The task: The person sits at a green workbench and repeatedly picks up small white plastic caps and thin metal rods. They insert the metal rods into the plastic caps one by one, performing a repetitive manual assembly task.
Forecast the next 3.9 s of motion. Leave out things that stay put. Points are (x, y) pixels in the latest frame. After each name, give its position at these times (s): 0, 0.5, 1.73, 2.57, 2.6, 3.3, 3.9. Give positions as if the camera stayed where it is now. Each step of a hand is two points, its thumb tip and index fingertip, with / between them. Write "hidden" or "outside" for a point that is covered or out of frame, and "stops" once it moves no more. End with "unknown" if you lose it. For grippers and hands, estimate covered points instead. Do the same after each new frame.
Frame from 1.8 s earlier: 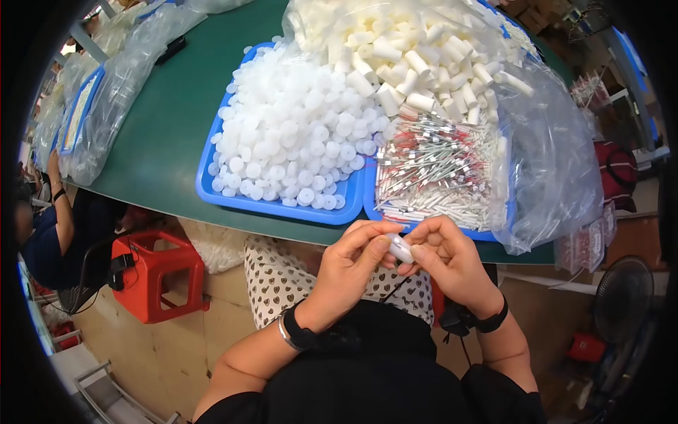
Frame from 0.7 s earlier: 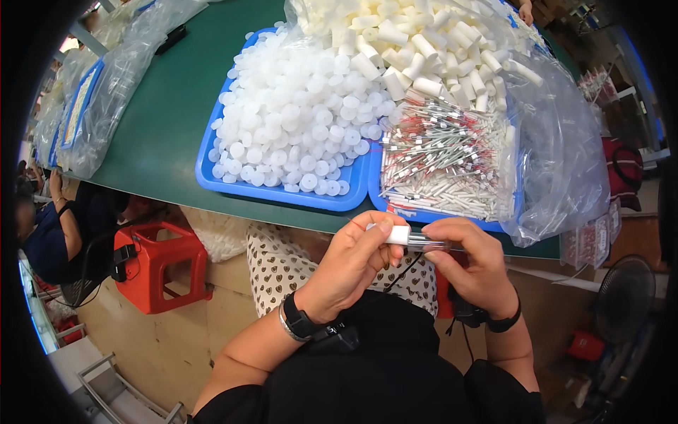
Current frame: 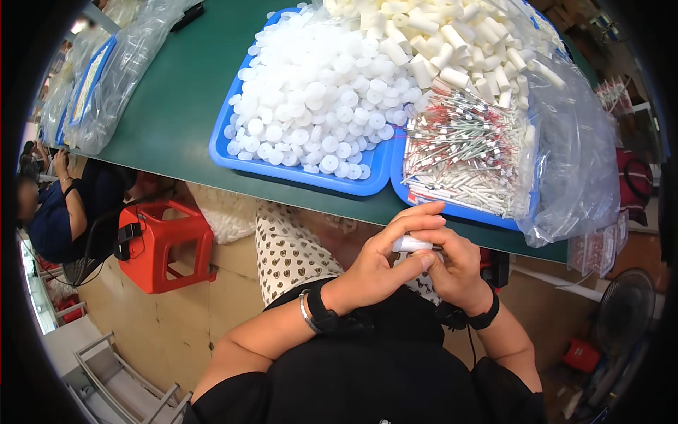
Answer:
white plastic tube with cap and rod: (411, 245) (405, 234) (361, 238) hidden hidden hidden hidden
clear tube cover: (428, 247) (415, 239) hidden hidden hidden hidden hidden
left hand: (427, 260)/(441, 217) (393, 216)/(423, 201) (348, 231)/(375, 234) (360, 175)/(364, 167) (359, 175)/(362, 168) (385, 187)/(398, 191) (377, 192)/(397, 187)
right hand: (419, 254)/(418, 238) (402, 243)/(408, 223) (361, 244)/(361, 236) (436, 174)/(433, 160) (443, 172)/(440, 156) (471, 198)/(459, 192) (454, 201)/(446, 194)

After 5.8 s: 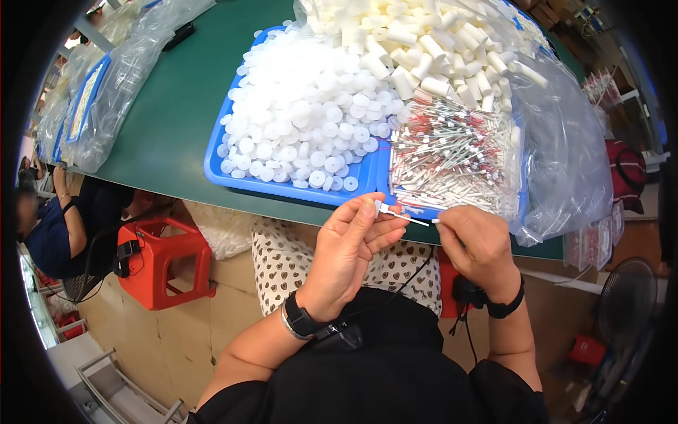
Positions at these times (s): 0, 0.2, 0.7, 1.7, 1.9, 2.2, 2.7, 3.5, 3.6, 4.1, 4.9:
small white plastic cap: (378, 206) (381, 205) (405, 218) (411, 216) (424, 217) (421, 221) (410, 228) (382, 229) (369, 222) (364, 225) (382, 238)
thin metal rod with red wire: (403, 216) (404, 214) (413, 223) (425, 234) (438, 239) (438, 240) (436, 260) (425, 243) (416, 235) hidden hidden
thin white sleeve: (435, 220) (430, 223) (415, 224) (425, 234) (437, 237) (436, 237) hidden hidden hidden hidden hidden
white plastic tube: hidden hidden hidden (528, 106) (471, 204) (454, 217) (420, 241) (404, 236) (393, 228) (384, 224) (399, 242)
clear tube cover: hidden hidden hidden hidden hidden hidden hidden hidden (481, 213) (411, 230) (411, 244)
left hand: (367, 203)/(383, 197) (368, 202)/(385, 196) (398, 219)/(410, 203) (398, 213)/(416, 203) (415, 219)/(434, 204) (415, 221)/(428, 210) (409, 239)/(418, 217) (398, 226)/(409, 228) (385, 213)/(396, 222) (385, 220)/(389, 213) (379, 223)/(413, 203)
right hand: (447, 222)/(449, 214) (444, 227)/(445, 218) (427, 225)/(419, 235) (522, 121)/(520, 110) (465, 209)/(479, 195) (427, 241)/(442, 235) (431, 239)/(430, 232) (535, 157)/(543, 140) (478, 214)/(481, 188) (412, 247)/(414, 219) (394, 248)/(397, 230)

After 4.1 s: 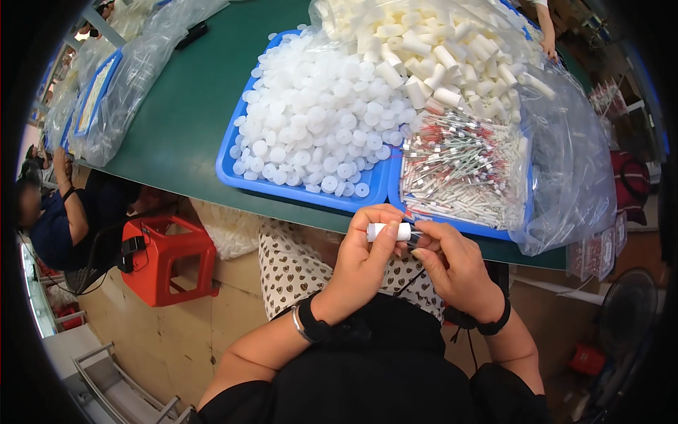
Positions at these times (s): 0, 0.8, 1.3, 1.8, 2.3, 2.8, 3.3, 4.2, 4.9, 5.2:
small white plastic cap: (372, 231) (390, 245) (376, 235) (380, 242) (376, 240) (371, 256) hidden hidden hidden hidden
white plastic tube: (392, 231) (406, 248) (391, 239) (389, 249) (385, 247) (376, 266) hidden hidden hidden hidden
clear tube cover: (417, 237) (417, 251) (400, 242) (395, 254) (390, 252) (380, 272) hidden hidden hidden hidden
thin metal rod with red wire: hidden hidden hidden hidden hidden hidden hidden (459, 172) (418, 206) (417, 210)
left hand: (393, 227)/(397, 220) (387, 229)/(420, 211) (370, 216)/(406, 205) (366, 223)/(408, 219) (360, 231)/(395, 220) (361, 233)/(395, 233) (326, 238)/(342, 240) (368, 190)/(368, 187) (364, 189)/(382, 185) (371, 196)/(384, 189)
right hand: (418, 254)/(421, 227) (400, 255)/(405, 237) (385, 249)/(391, 230) (380, 251)/(388, 238) (383, 252)/(376, 252) (381, 251)/(364, 270) (360, 270)/(368, 241) (461, 178)/(460, 165) (434, 210)/(437, 204) (430, 218)/(431, 207)

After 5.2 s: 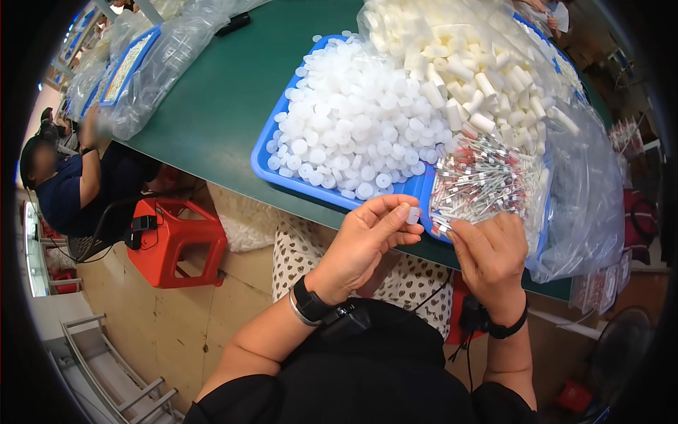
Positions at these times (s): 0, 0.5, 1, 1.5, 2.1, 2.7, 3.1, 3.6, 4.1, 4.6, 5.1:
small white plastic cap: (412, 215) (426, 231) (408, 223) (415, 227) (416, 216) (426, 213) (429, 215) (425, 214) (412, 211) (426, 209) (434, 233)
thin metal rod with red wire: (445, 226) (433, 235) (425, 242) (434, 241) (437, 229) (444, 224) (445, 226) (440, 227) (429, 227) (445, 225) hidden
thin white sleeve: hidden hidden hidden hidden hidden (466, 235) (457, 234) (441, 229) (427, 226) (443, 223) hidden
white plastic tube: hidden hidden hidden hidden hidden hidden hidden (486, 121) (495, 122) (444, 214) (442, 248)
left hand: (404, 207)/(415, 202) (417, 228)/(434, 228) (399, 219)/(415, 218) (409, 220)/(421, 216) (409, 212)/(421, 206) (419, 208)/(429, 201) (423, 215)/(434, 204) (419, 213)/(431, 200) (403, 206)/(418, 200) (414, 208)/(431, 199) (427, 233)/(440, 222)
right hand: (456, 236)/(460, 225) (437, 242)/(433, 246) (475, 241)/(475, 230) (498, 230)/(496, 228) (497, 228)/(496, 227) (475, 245)/(480, 239) (464, 240)/(468, 237) (455, 215)/(451, 226) (499, 132)/(505, 123) (452, 232)/(454, 225) (446, 251)/(452, 242)

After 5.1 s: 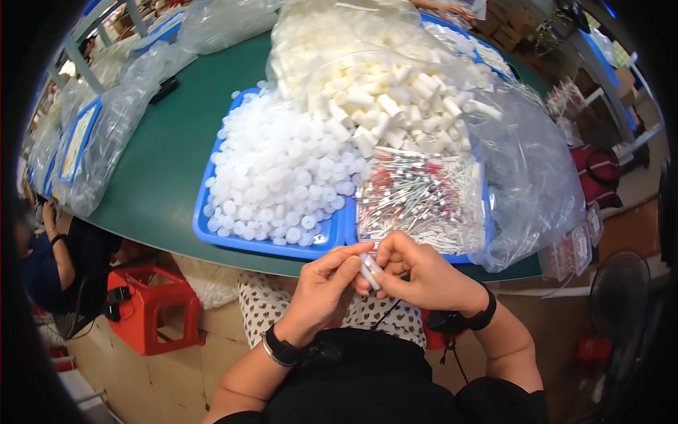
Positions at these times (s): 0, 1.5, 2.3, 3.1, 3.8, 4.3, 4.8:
small white plastic cap: (364, 259) (326, 257) (336, 267) (351, 282) (343, 278) hidden hidden
white plastic tube: (371, 272) (339, 261) (351, 266) (359, 284) (350, 287) (336, 298) hidden
clear tube cover: hidden hidden (378, 265) (371, 286) (361, 292) hidden hidden
left hand: (357, 261)/(370, 247) (333, 245)/(350, 250) (359, 268)/(361, 255) (348, 266)/(377, 250) (326, 271)/(361, 251) (327, 279)/(354, 281) (303, 290)/(312, 284)
right hand: (378, 273)/(383, 263) (487, 167)/(486, 153) (371, 279)/(373, 260) (360, 290)/(362, 273) (346, 295)/(347, 279) (335, 305)/(327, 289) (385, 271)/(381, 260)

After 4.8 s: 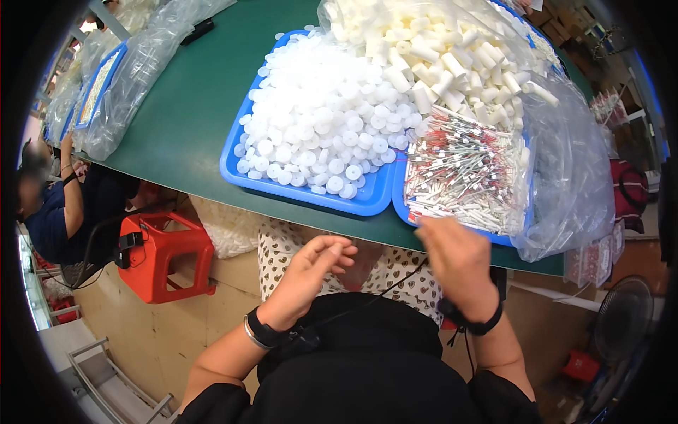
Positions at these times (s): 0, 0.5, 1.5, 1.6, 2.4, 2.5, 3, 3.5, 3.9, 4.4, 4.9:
small white plastic cap: hidden hidden (395, 227) (395, 228) (401, 229) (399, 228) (403, 225) (387, 217) (381, 212) (372, 196) (398, 207)
thin metal rod with red wire: hidden hidden (450, 220) (450, 220) (431, 243) (425, 241) (409, 228) (406, 233) (404, 225) (396, 205) (408, 214)
thin white sleeve: hidden hidden hidden hidden hidden hidden hidden hidden hidden (428, 215) (411, 216)
left hand: (336, 247)/(345, 242) (359, 184)/(354, 168) (380, 213)/(402, 217) (379, 213)/(403, 217) (389, 221)/(404, 215) (388, 222)/(402, 215) (389, 223)/(410, 217) (372, 212)/(389, 207) (369, 208)/(386, 201) (360, 194)/(377, 184) (387, 209)/(400, 191)
right hand: (428, 239)/(426, 226) (448, 212)/(448, 212) (444, 223)/(439, 217) (444, 222)/(439, 216) (415, 244)/(421, 232) (416, 244)/(421, 234) (409, 235)/(409, 228) (418, 195)/(421, 194) (422, 194)/(423, 193) (431, 221)/(433, 215) (419, 212)/(409, 219)

